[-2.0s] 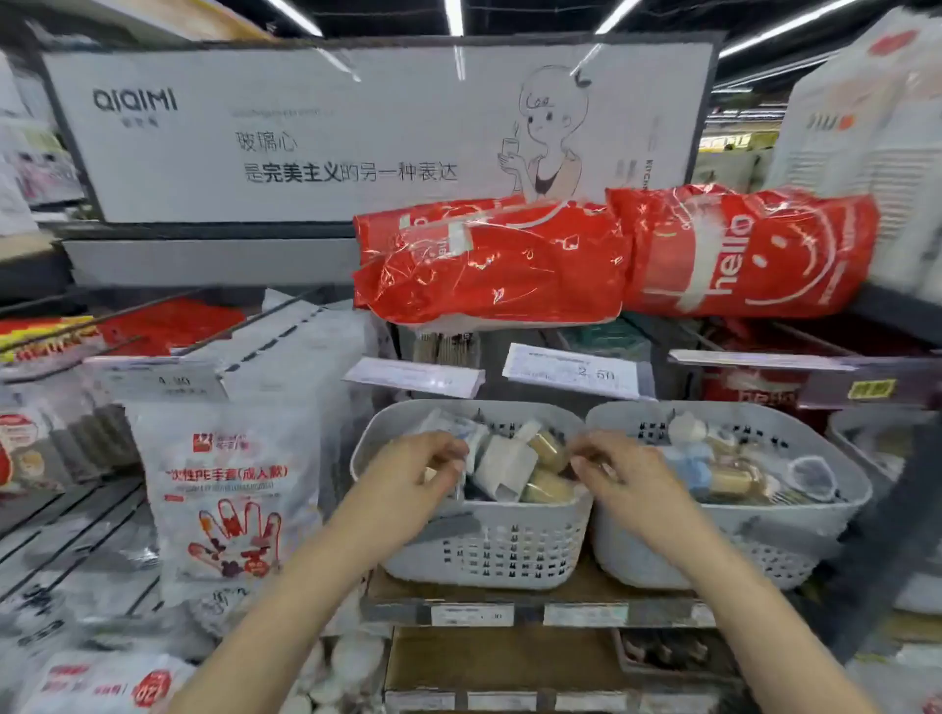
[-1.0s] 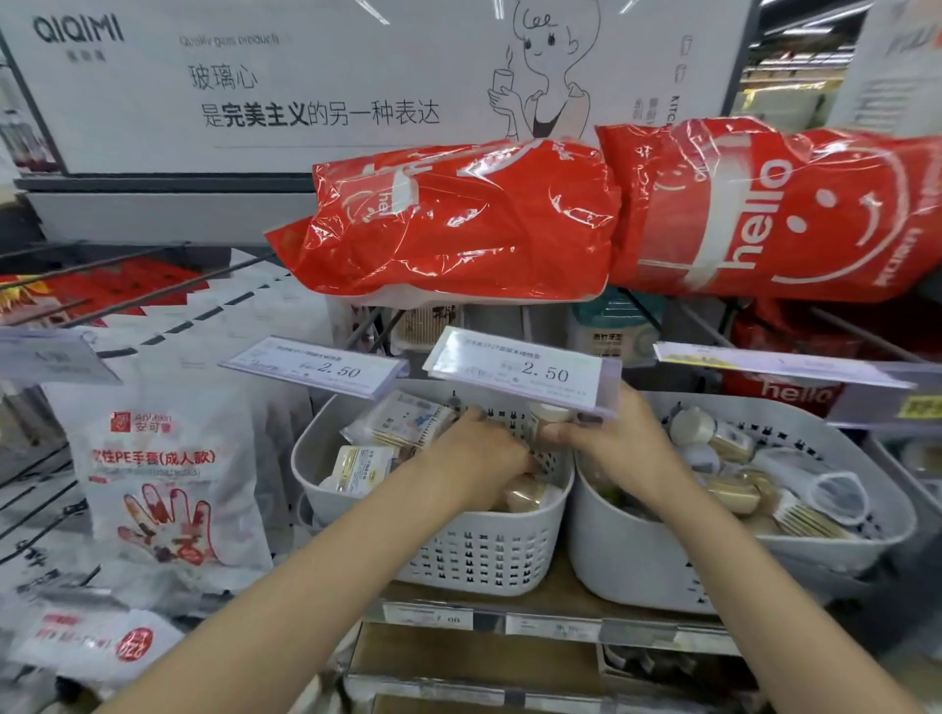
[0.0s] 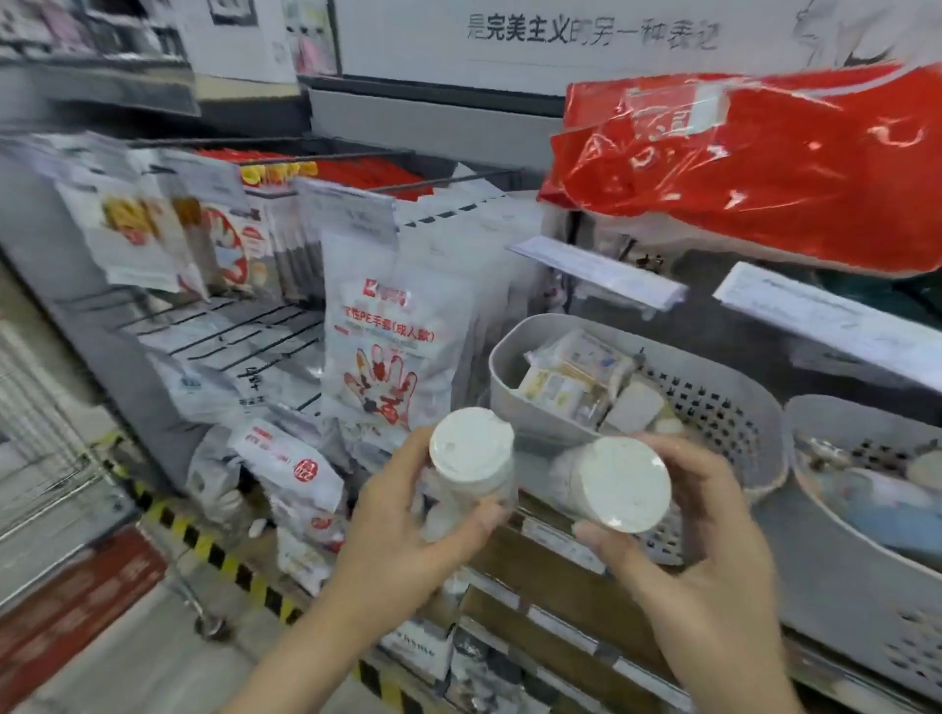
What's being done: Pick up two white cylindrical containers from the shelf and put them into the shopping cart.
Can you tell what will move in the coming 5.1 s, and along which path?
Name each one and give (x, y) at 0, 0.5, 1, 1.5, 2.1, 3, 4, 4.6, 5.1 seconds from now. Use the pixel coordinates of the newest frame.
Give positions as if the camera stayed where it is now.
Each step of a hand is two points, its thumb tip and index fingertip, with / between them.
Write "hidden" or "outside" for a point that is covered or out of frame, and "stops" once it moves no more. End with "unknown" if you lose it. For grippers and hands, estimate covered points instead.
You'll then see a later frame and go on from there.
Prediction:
white-lidded toothpick jar: (473, 461) outside outside outside outside (26, 471) (34, 472) stops
white-lidded toothpick jar: (611, 483) (7, 591) outside outside (15, 456) (61, 463) stops
left hand: (508, 507)/(496, 427) outside outside outside outside (47, 473)/(28, 470) outside outside outside/(20, 435)
right hand: (567, 546)/(619, 451) (3, 613)/(8, 544) outside outside (10, 469)/(18, 452) (54, 470)/(71, 459) (29, 499)/(32, 499) (17, 462)/(14, 463) (84, 478)/(92, 461)

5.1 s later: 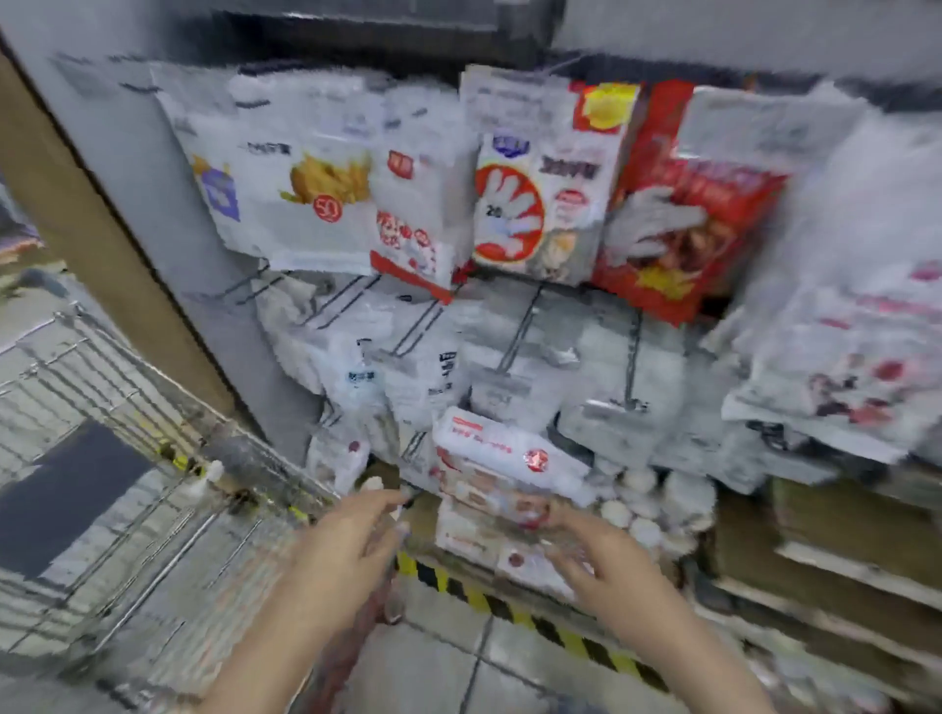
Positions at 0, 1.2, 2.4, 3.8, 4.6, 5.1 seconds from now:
white-lidded toothpick jar: hidden outside outside outside outside (528, 597)
left hand: (404, 515)/(418, 492) outside outside outside outside outside/(316, 685)
right hand: (543, 538)/(523, 513) outside outside outside outside (520, 640)/(522, 572)

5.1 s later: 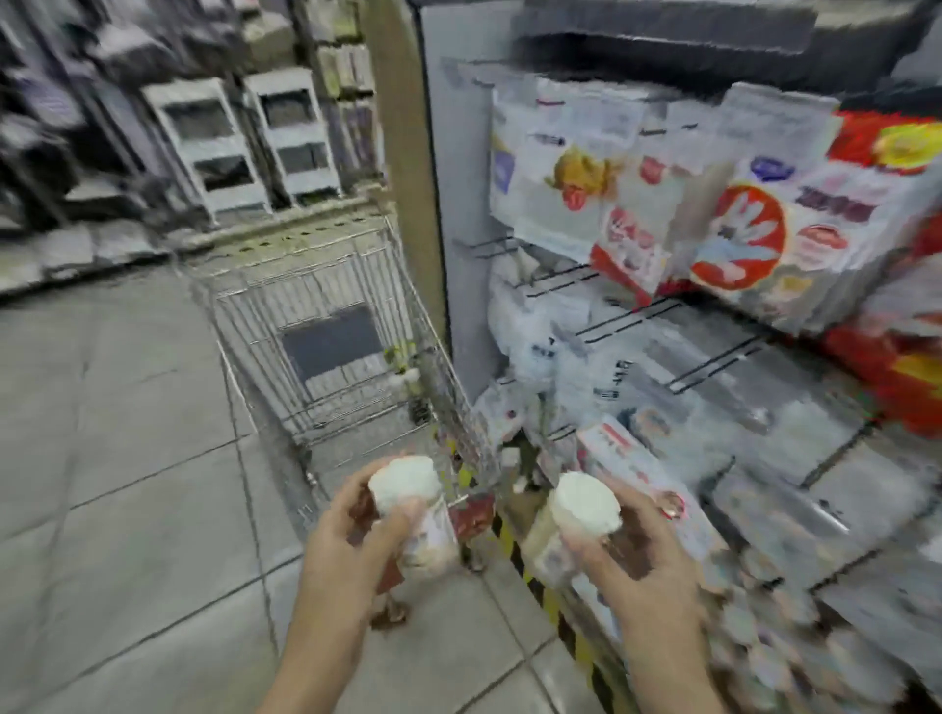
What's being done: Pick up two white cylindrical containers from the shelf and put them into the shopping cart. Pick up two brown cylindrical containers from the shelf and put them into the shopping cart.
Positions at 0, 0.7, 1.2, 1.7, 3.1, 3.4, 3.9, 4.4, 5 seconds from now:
white-lidded toothpick jar: (415, 514) (331, 448) (348, 402) (362, 395) stops
white-lidded toothpick jar: (571, 527) (433, 401) (402, 396) (390, 394) (381, 392) stops
left hand: (427, 508)/(410, 462) (325, 433)/(325, 427) (350, 389)/(343, 392) (367, 396)/(359, 389) (365, 417)/(370, 416) (370, 425)/(372, 419) (396, 413)/(404, 398) (760, 561)/(793, 550) unknown
right hand: (548, 551)/(575, 500) (426, 402)/(428, 380) (396, 397)/(398, 383) (383, 400)/(387, 387) (401, 410)/(394, 409) (418, 420)/(410, 420) (535, 435)/(528, 424) (941, 700)/(926, 669) unknown

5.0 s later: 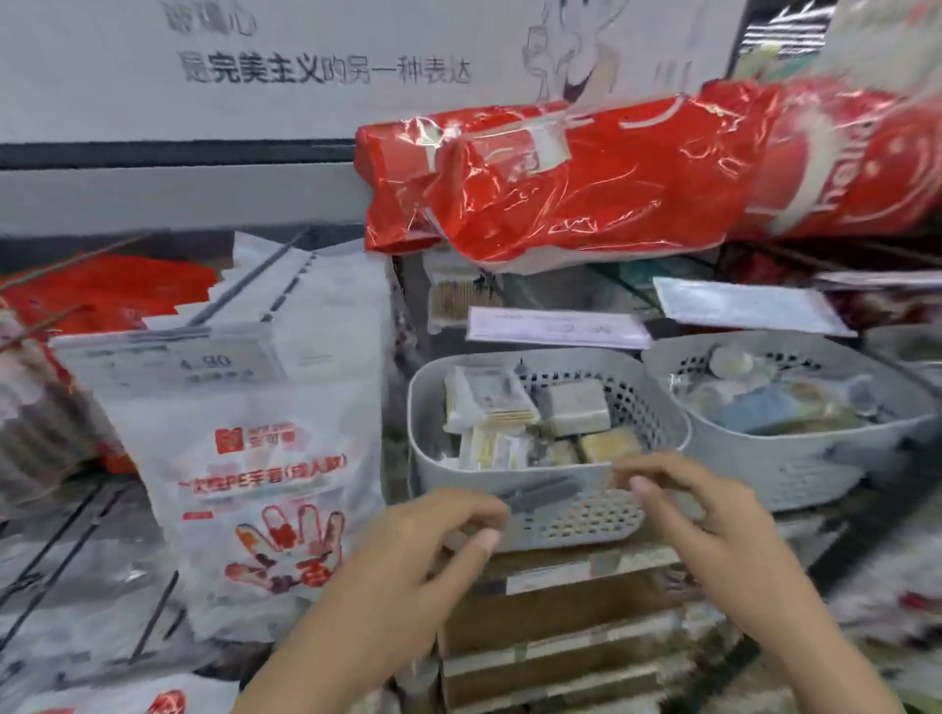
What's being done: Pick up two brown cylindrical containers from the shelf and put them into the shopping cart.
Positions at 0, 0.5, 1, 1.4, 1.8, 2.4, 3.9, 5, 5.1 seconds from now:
brown toothpick jar with green label: hidden hidden hidden hidden (566, 447) (579, 431) hidden outside outside
brown toothpick jar: (611, 445) (611, 445) (599, 449) (613, 394) (627, 396) (651, 383) outside outside outside
left hand: (500, 526)/(527, 512) (560, 421)/(574, 412) (564, 451)/(558, 443) (566, 452)/(568, 444) (568, 443)/(577, 420) (580, 441)/(568, 408) unknown
right hand: (629, 477)/(604, 475) (625, 419)/(626, 423) (614, 425)/(614, 429) (613, 407)/(629, 373) (604, 410)/(633, 358) (622, 394)/(652, 344) unknown

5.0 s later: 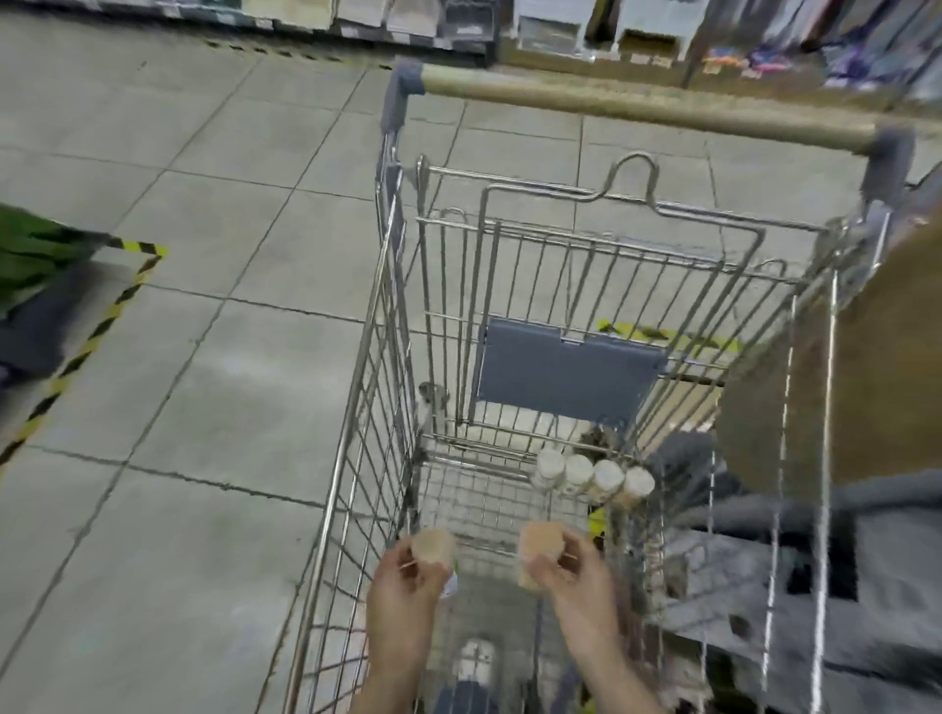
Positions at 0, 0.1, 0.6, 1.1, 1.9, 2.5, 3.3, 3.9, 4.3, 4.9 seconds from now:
brown toothpick jar with green label: (434, 558) (437, 523) (443, 458) (435, 441) (430, 443) (430, 443) hidden hidden hidden hidden
brown toothpick jar: (539, 554) (520, 525) (475, 463) (461, 448) (456, 449) (456, 449) hidden hidden hidden hidden
left hand: (446, 570)/(433, 544) (451, 537)/(436, 513) (448, 465)/(434, 448) (434, 449)/(425, 440) (451, 507)/(452, 499) outside unknown
right hand: (519, 562)/(540, 535) (506, 537)/(521, 509) (465, 473)/(473, 449) (450, 454)/(465, 438) (508, 524)/(502, 517) outside unknown

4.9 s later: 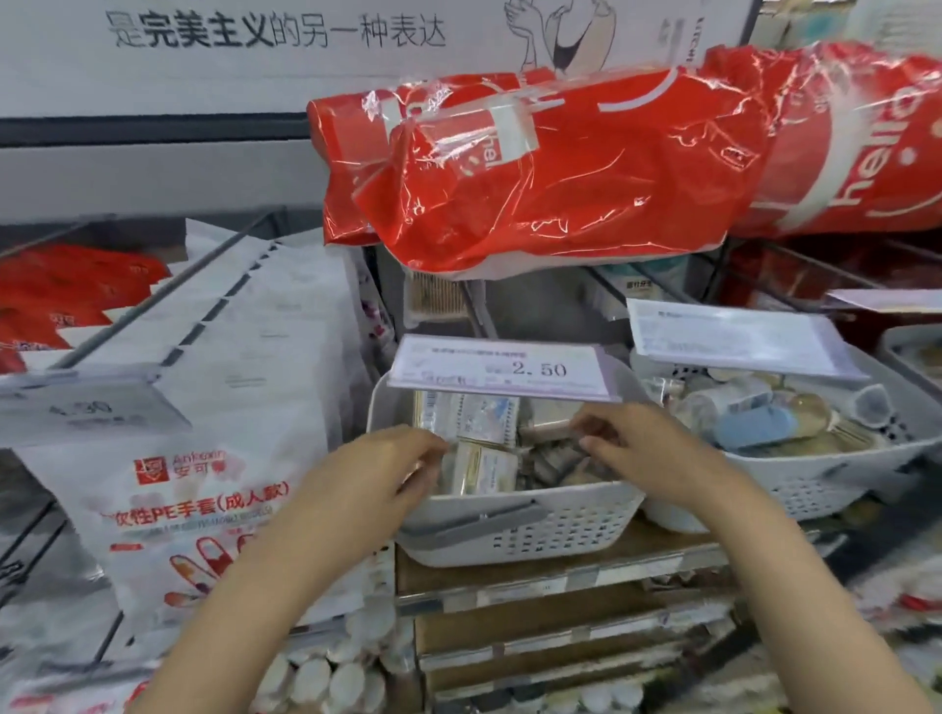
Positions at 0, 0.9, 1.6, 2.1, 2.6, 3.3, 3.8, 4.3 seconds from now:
brown toothpick jar: hidden (572, 474) (648, 401) (639, 407) (645, 400) (561, 434) (561, 449) (566, 440)
brown toothpick jar with white label: hidden hidden hidden hidden hidden hidden (421, 486) (464, 453)
clear packet of cotton swabs: (483, 470) (483, 470) hidden hidden (548, 447) (550, 459) stops
left hand: (442, 457)/(461, 437) (435, 480)/(444, 473) (558, 482)/(547, 484) unknown
right hand: (578, 436)/(565, 432) (586, 476)/(560, 463) (634, 405)/(651, 352) (622, 420)/(637, 362) (626, 409)/(648, 361) (548, 454)/(545, 408) (554, 475)/(552, 431) (559, 469)/(557, 414)

